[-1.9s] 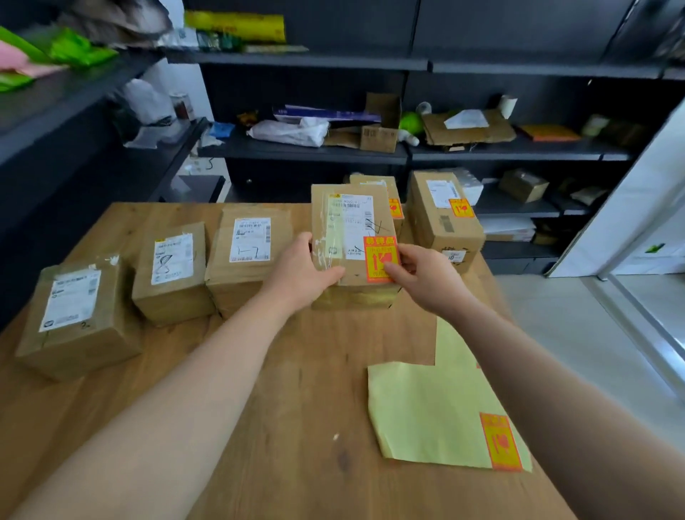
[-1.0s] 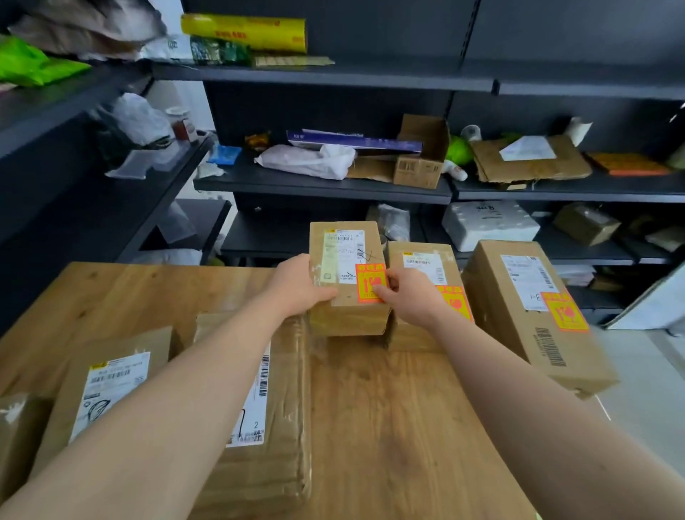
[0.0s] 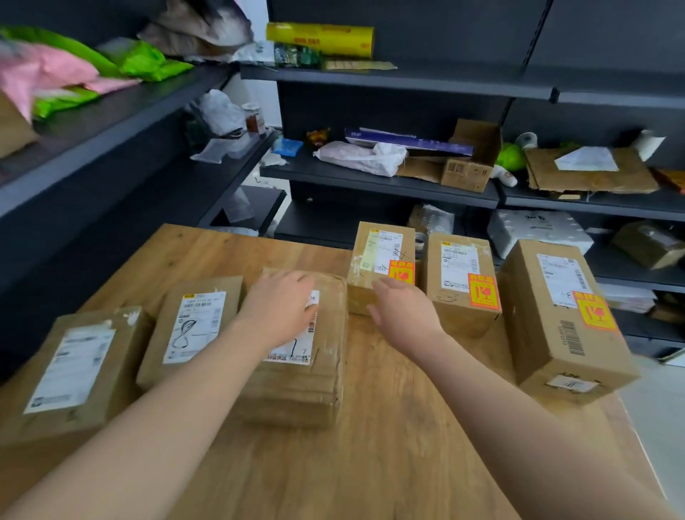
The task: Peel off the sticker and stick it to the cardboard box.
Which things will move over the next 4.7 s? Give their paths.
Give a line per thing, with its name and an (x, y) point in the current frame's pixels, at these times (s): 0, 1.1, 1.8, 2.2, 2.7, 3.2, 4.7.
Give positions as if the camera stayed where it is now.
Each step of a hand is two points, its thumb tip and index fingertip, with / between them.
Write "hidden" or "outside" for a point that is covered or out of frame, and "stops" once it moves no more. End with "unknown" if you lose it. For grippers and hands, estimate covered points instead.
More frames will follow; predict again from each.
large cardboard box marked 1-7: (294, 345) outside outside stops
left hand: (321, 297)/(314, 282) outside/(222, 509) outside outside outside outside outside
right hand: (369, 299)/(374, 289) outside outside outside outside outside outside

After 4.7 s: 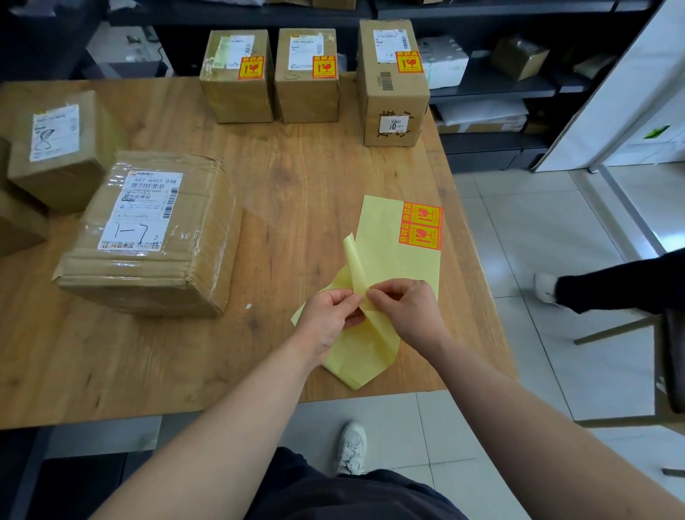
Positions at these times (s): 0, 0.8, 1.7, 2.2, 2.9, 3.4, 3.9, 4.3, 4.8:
wide yellow backing sheet: (355, 324) (304, 294) (303, 300) stops
red and yellow fragile sticker: hidden (393, 272) (321, 249) (198, 234) (159, 236) (167, 240) (177, 246) (175, 250) (175, 253)
left hand: (361, 297)/(369, 299) (303, 273)/(298, 288) (308, 264)/(307, 271) (183, 250)/(178, 261) (144, 242)/(138, 257) (146, 228)/(126, 256) (153, 233)/(140, 259) (156, 239)/(141, 261) (160, 242)/(143, 259)
right hand: (372, 290)/(368, 292) (420, 272)/(412, 279) (340, 238)/(342, 246) (227, 239)/(228, 254) (171, 236)/(169, 252) (186, 239)/(190, 259) (195, 245)/(205, 262) (193, 249)/(195, 264) (187, 252)/(194, 261)

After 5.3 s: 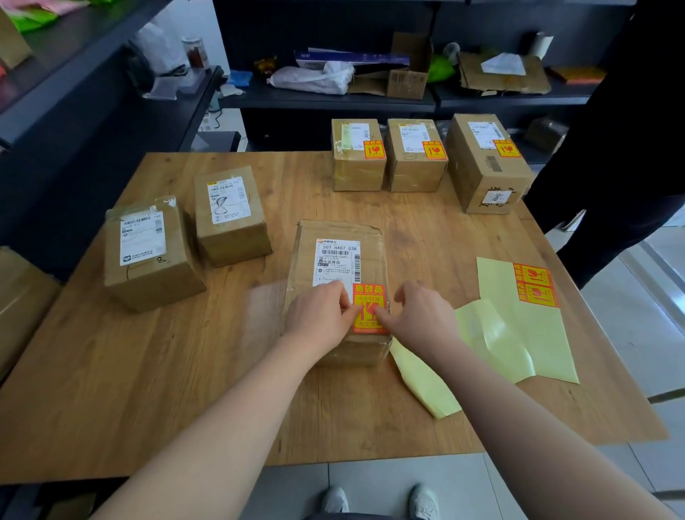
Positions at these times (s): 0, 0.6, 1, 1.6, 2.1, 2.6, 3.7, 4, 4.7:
large cardboard box marked 1-7: (338, 288) (338, 288) (338, 288) (335, 230) (291, 122) (288, 139) (289, 151) stops
small cardboard box marked 8: (232, 214) (232, 214) (232, 214) (232, 214) (232, 214) (232, 214) (230, 210) (238, 222) (310, 296)
red and yellow fragile sticker: (369, 308) (357, 314) (369, 310) (366, 234) (317, 114) (307, 133) (307, 143) stops
left hand: (358, 298)/(345, 301) (343, 308)/(337, 273) (330, 311)/(319, 273) (320, 240)/(284, 212) (280, 119)/(252, 105) (278, 134)/(258, 125) (231, 229)/(196, 198) (235, 243)/(209, 228) (308, 337)/(281, 312)
right hand: (377, 304)/(399, 302) (358, 322)/(357, 283) (374, 317)/(387, 280) (370, 235)/(373, 234) (321, 114)/(327, 126) (307, 132)/(315, 143) (250, 210)/(255, 197) (256, 227)/(258, 225) (335, 317)/(341, 306)

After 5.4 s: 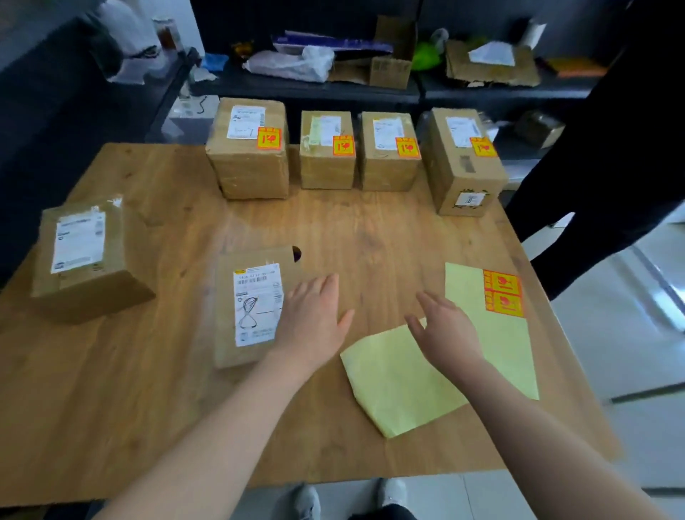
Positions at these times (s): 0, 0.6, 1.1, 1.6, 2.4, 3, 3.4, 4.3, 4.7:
long yellow backing sheet: (495, 330) (459, 340) (460, 331) (458, 287) (427, 321) (407, 338) (413, 342) (385, 349) (376, 346)
red and yellow fragile sticker: (504, 303) (504, 303) (486, 281) (490, 227) (412, 257) (383, 277) (400, 277) (434, 277) (413, 285)
red and yellow fragile sticker: (502, 283) (502, 283) (478, 261) (469, 209) (394, 241) (369, 264) (364, 280) (365, 283) (356, 282)
left hand: (353, 300)/(336, 265) (460, 298)/(444, 288) (468, 286)/(445, 261) (464, 235)/(463, 237) (410, 273)/(418, 277) (383, 288)/(392, 298) (380, 291)/(385, 310) (356, 312)/(348, 298) (400, 293)/(396, 291)
right hand: (410, 314)/(419, 300) (498, 310)/(494, 288) (494, 297)/(483, 276) (488, 253)/(479, 239) (424, 272)/(420, 273) (392, 295)/(387, 292) (394, 292)/(389, 295) (449, 268)/(445, 279) (420, 271)/(414, 281)

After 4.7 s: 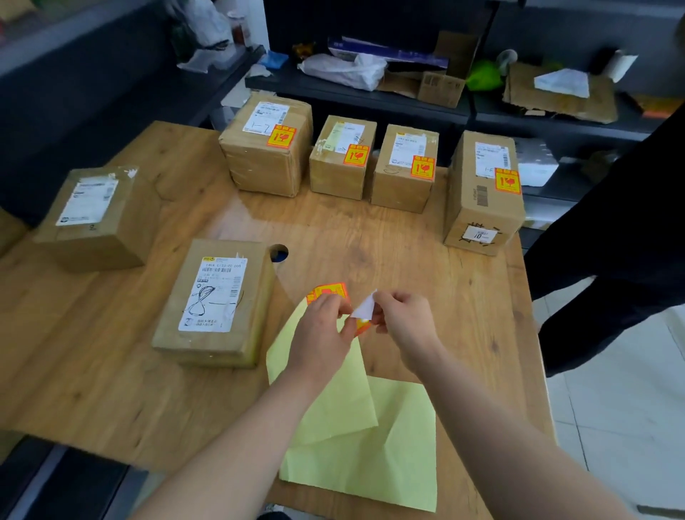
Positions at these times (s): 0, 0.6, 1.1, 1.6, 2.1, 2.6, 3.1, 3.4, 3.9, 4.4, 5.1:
small cardboard box marked 8: (216, 302) (216, 302) (216, 302) (216, 302) (216, 302) (216, 302) (216, 302) (216, 302) (216, 302) (216, 302) (232, 267)
red and yellow fragile sticker: (363, 312) (261, 315) (183, 314) (186, 320) (187, 318) (187, 319) (190, 320) (186, 321) (177, 320) (181, 321) (197, 271)
left hand: (354, 317)/(349, 314) (247, 319)/(245, 323) (163, 314)/(160, 307) (164, 320)/(152, 307) (167, 319)/(154, 304) (167, 320)/(152, 306) (170, 318)/(180, 300) (168, 329)/(179, 292) (169, 330)/(173, 287) (165, 330)/(168, 293) (191, 295)/(193, 288)
right hand: (379, 299)/(369, 308) (275, 304)/(274, 315) (196, 312)/(190, 322) (199, 314)/(200, 322) (201, 315)/(203, 322) (201, 316)/(201, 324) (194, 322)/(198, 304) (166, 329)/(205, 297) (157, 345)/(178, 305) (213, 336)/(240, 293) (239, 285)/(251, 278)

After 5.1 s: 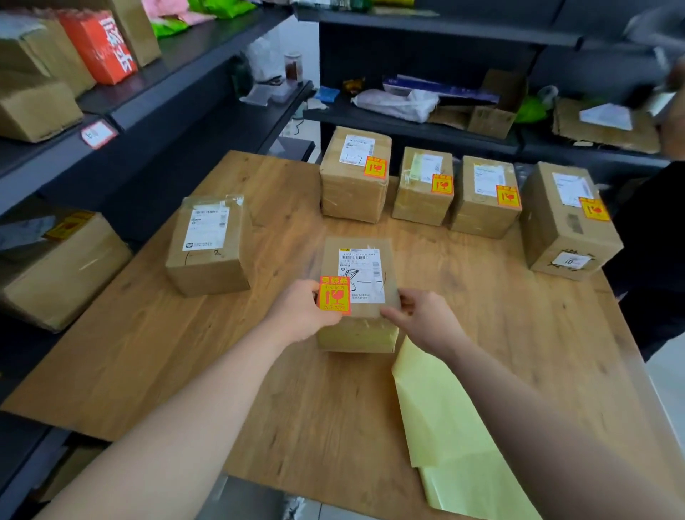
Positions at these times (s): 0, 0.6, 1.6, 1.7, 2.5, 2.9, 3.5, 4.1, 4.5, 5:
small cardboard box marked 8: (359, 292) (407, 238) stops
taped cardboard box marked 1-8: (210, 242) (210, 242) (210, 242) (212, 241) (314, 311) (337, 329) stops
long yellow backing sheet: (441, 402) (441, 402) (441, 402) (441, 402) (441, 402) (441, 402) (442, 392) (456, 410) (487, 428) (490, 445)
red and yellow fragile sticker: (334, 295) (387, 237) stops
red and yellow fragile sticker: (436, 319) (436, 319) (436, 319) (436, 319) (436, 319) (436, 319) (434, 319) (460, 333) (476, 345) (462, 339)
left hand: (340, 319)/(335, 312) (389, 251)/(384, 246) (189, 248)/(164, 231) (190, 247)/(168, 236) (295, 329)/(274, 300) (317, 350)/(302, 330) (414, 343)/(401, 335) (447, 349)/(442, 332) (459, 350)/(459, 351) (465, 355)/(468, 353)
right hand: (382, 309)/(385, 302) (420, 254)/(429, 253) (230, 245)/(244, 237) (226, 247)/(244, 238) (333, 331)/(352, 327) (378, 352)/(386, 342) (460, 355)/(460, 339) (478, 330)/(475, 316) (496, 340)/(497, 321) (469, 357)/(466, 349)

